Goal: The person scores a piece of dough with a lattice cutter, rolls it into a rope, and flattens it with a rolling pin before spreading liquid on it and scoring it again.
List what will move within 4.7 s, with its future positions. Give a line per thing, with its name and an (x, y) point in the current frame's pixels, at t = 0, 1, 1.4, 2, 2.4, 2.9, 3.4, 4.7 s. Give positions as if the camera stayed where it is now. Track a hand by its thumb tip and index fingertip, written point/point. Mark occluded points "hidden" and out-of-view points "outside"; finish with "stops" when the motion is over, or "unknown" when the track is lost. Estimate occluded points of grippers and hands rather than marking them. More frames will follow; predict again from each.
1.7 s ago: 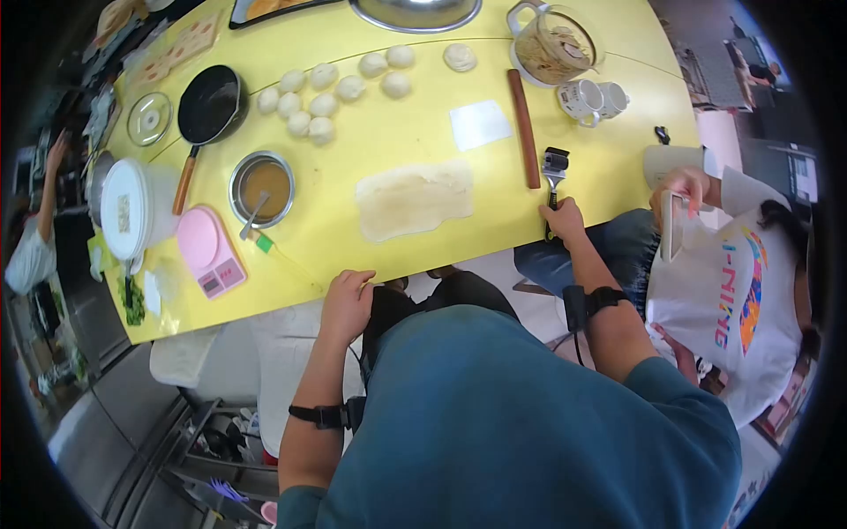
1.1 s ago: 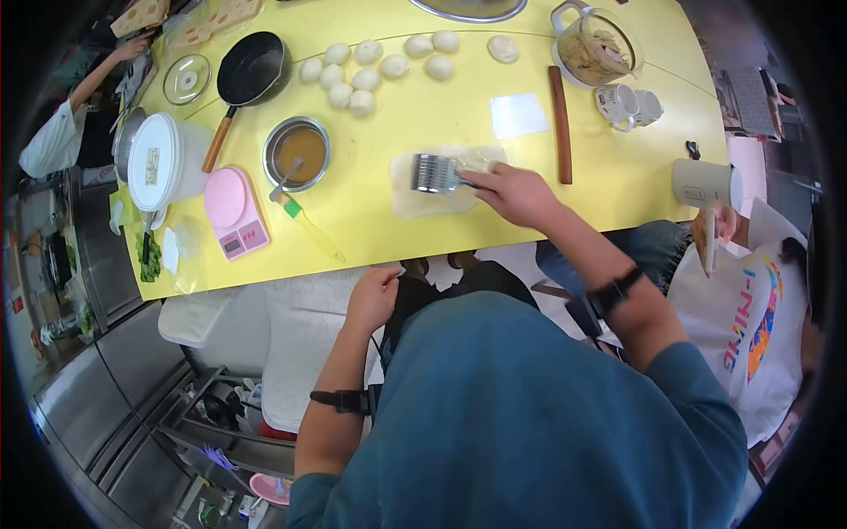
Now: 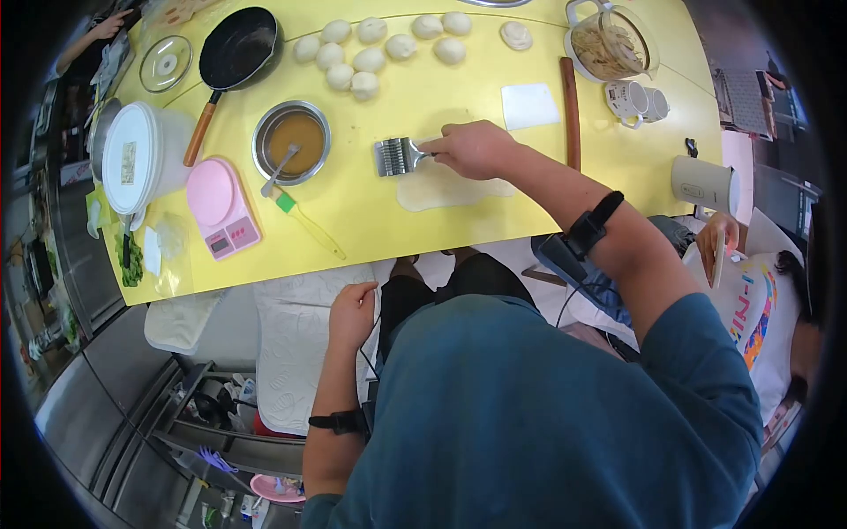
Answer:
metal lattice cutter with black handle: (413, 155) (498, 144) (553, 149) (420, 184) (419, 181) (508, 173) (535, 197) (534, 195)
left hand: (370, 292)/(374, 286) (372, 292)/(375, 286) (365, 289)/(369, 284) (362, 296)/(366, 291) (358, 305)/(363, 300) (370, 302)/(373, 297) (373, 300)/(377, 296) (378, 304)/(382, 299)
right hand: (440, 161)/(427, 152) (525, 150)/(509, 141) (577, 159)/(561, 148) (448, 191)/(431, 179) (445, 187)/(431, 177) (531, 182)/(515, 172) (559, 213)/(546, 197) (558, 207)/(542, 193)

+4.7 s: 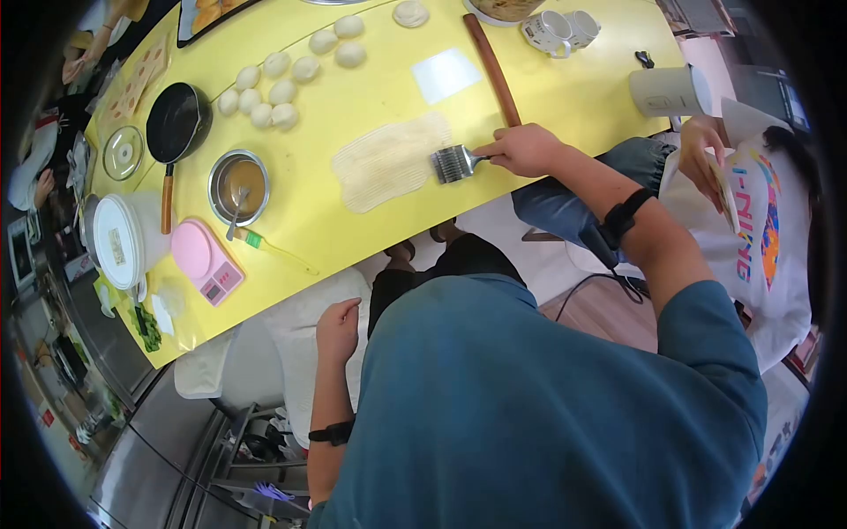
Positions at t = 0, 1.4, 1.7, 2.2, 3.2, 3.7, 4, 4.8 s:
metal lattice cutter with black handle: (468, 159) (551, 110) stops
white plastic dough scraper: (446, 75) (446, 75) (444, 83) (406, 91) (330, 108) (319, 152) (318, 163) (307, 252)
left hand: (354, 307)/(358, 302) (350, 304)/(343, 292) (345, 340)/(338, 328) (338, 336)/(338, 330) (331, 339)/(333, 332) (317, 288)/(316, 277) (324, 205)/(301, 174) (302, 264)/(299, 263)
right hand: (498, 162)/(479, 154) (453, 79)/(434, 48) (461, 92)/(457, 57) (412, 87)/(404, 76) (340, 105)/(327, 98) (341, 152)/(334, 149) (334, 151)/(327, 147) (337, 185)/(330, 179)

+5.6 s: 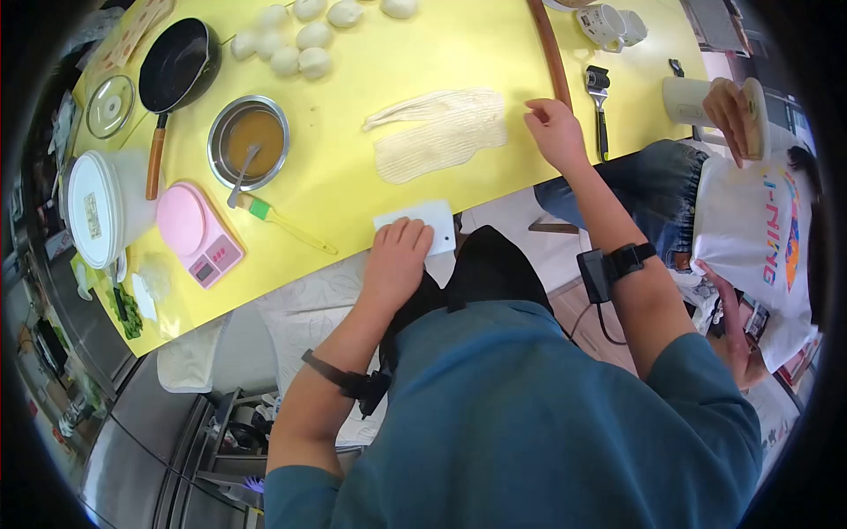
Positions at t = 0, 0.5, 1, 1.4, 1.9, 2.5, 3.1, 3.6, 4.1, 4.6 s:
piece of pale dough: (439, 132) (439, 132) (439, 132) (439, 132) (439, 132) (446, 122) (437, 119) (432, 116) stops
white plastic dough scraper: (421, 226) (456, 217) (376, 155) (469, 195) (506, 144) (505, 74) (499, 166) (476, 88) (477, 87) (505, 74)
left hand: (416, 250)/(428, 229) (444, 228)/(455, 205) (364, 180)/(363, 165) (449, 210)/(451, 195) (492, 152)/(495, 147) (504, 84)/(487, 69) (485, 179)/(493, 161) (472, 95)/(466, 80) (474, 94)/(462, 84) (496, 70)/(488, 58)
right hand: (528, 115)/(529, 106) (535, 123)/(536, 110) (532, 131)/(529, 119) (510, 151)/(506, 147) (533, 139)/(532, 133) (506, 129)/(507, 110) (523, 112)/(512, 108) (506, 106)/(495, 89) (496, 106)/(491, 90) (491, 109)/(489, 91)

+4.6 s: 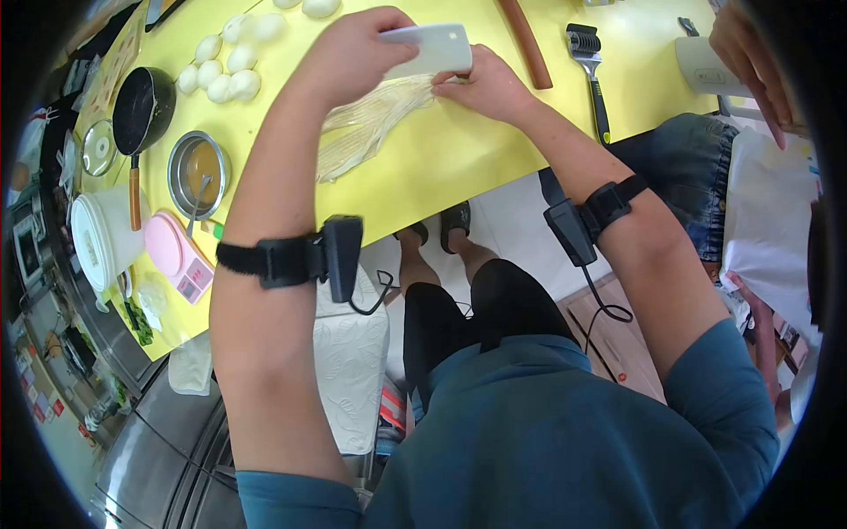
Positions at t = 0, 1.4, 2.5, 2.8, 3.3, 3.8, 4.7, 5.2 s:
piece of pale dough: (375, 119) (377, 101) (368, 105) (381, 95) (378, 99) (371, 100) (365, 105) (374, 123)
white plastic dough scraper: (426, 50) (341, 83) (344, 147) (376, 116) (431, 70) (404, 35) (360, 7) (360, 7)
left hand: (408, 49)/(403, 36) (322, 112)/(329, 105) (313, 163)/(316, 158) (337, 116)/(340, 107) (394, 79)/(398, 70) (379, 43)/(375, 29) (318, 140)/(318, 117) (346, 128)/(325, 101)
right hand: (437, 96)/(436, 75) (442, 90)/(434, 60) (436, 85)/(434, 72) (453, 82)/(445, 65) (465, 64)/(452, 46) (462, 61)/(452, 52) (413, 98)/(398, 80) (394, 120)/(375, 107)

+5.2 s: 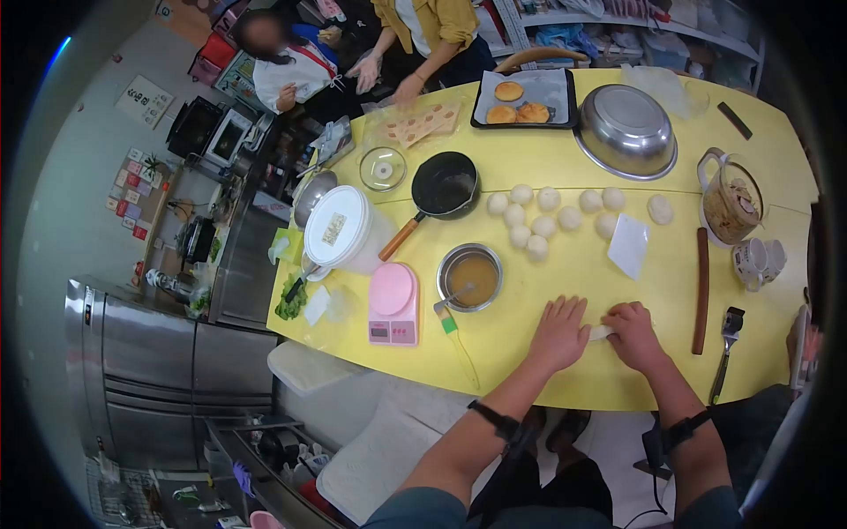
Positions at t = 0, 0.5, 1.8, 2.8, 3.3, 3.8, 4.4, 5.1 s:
piece of pale dough: (598, 332) (595, 351) (593, 345) (592, 333) (594, 341) (565, 349) (574, 332) (571, 333)
left hand: (586, 327)/(583, 301) (562, 366)/(569, 342) (556, 367)/(562, 336) (533, 337)/(532, 333) (542, 351)/(543, 344) (510, 357)/(511, 355) (495, 341)/(494, 333) (536, 343)/(524, 310)
right hand: (612, 338)/(608, 325) (630, 353)/(624, 340) (621, 364)/(627, 335) (652, 336)/(649, 331) (562, 360)/(561, 330) (590, 353)/(591, 328) (636, 332)/(634, 322) (584, 344)/(593, 314)

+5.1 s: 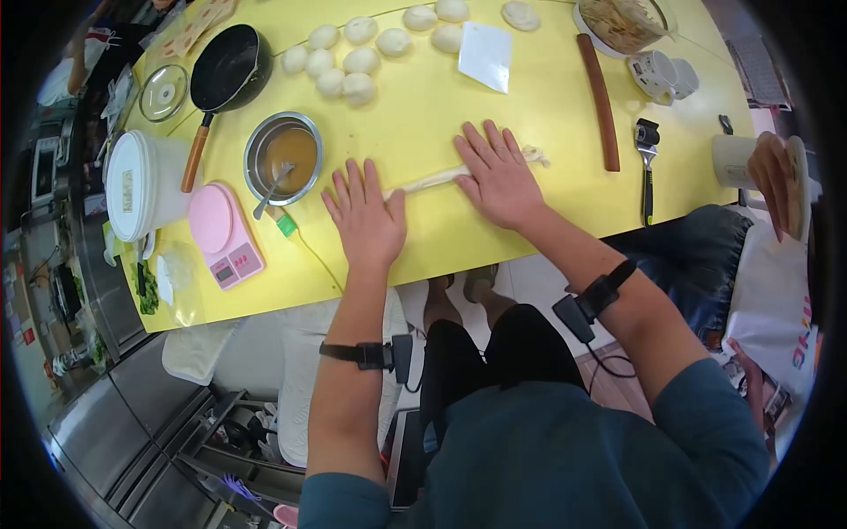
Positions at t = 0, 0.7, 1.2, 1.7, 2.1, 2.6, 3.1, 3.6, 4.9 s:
piece of pale dough: (439, 177) (455, 202) (442, 203) (422, 197) (413, 182) (401, 219) (423, 193) (413, 195) (432, 199)
left hand: (399, 204)/(367, 168) (366, 251)/(361, 224) (418, 224)/(396, 192) (398, 232)/(368, 199) (368, 207)/(339, 177) (360, 260)/(330, 231) (412, 238)/(380, 201) (372, 242)/(350, 210) (349, 224)/(330, 197)
right hand: (463, 186)/(461, 145) (553, 174)/(546, 164) (431, 233)/(420, 197) (442, 196)/(435, 153) (441, 146)/(437, 108) (428, 247)/(412, 205) (423, 227)/(409, 190) (438, 207)/(428, 164) (503, 167)/(500, 130)

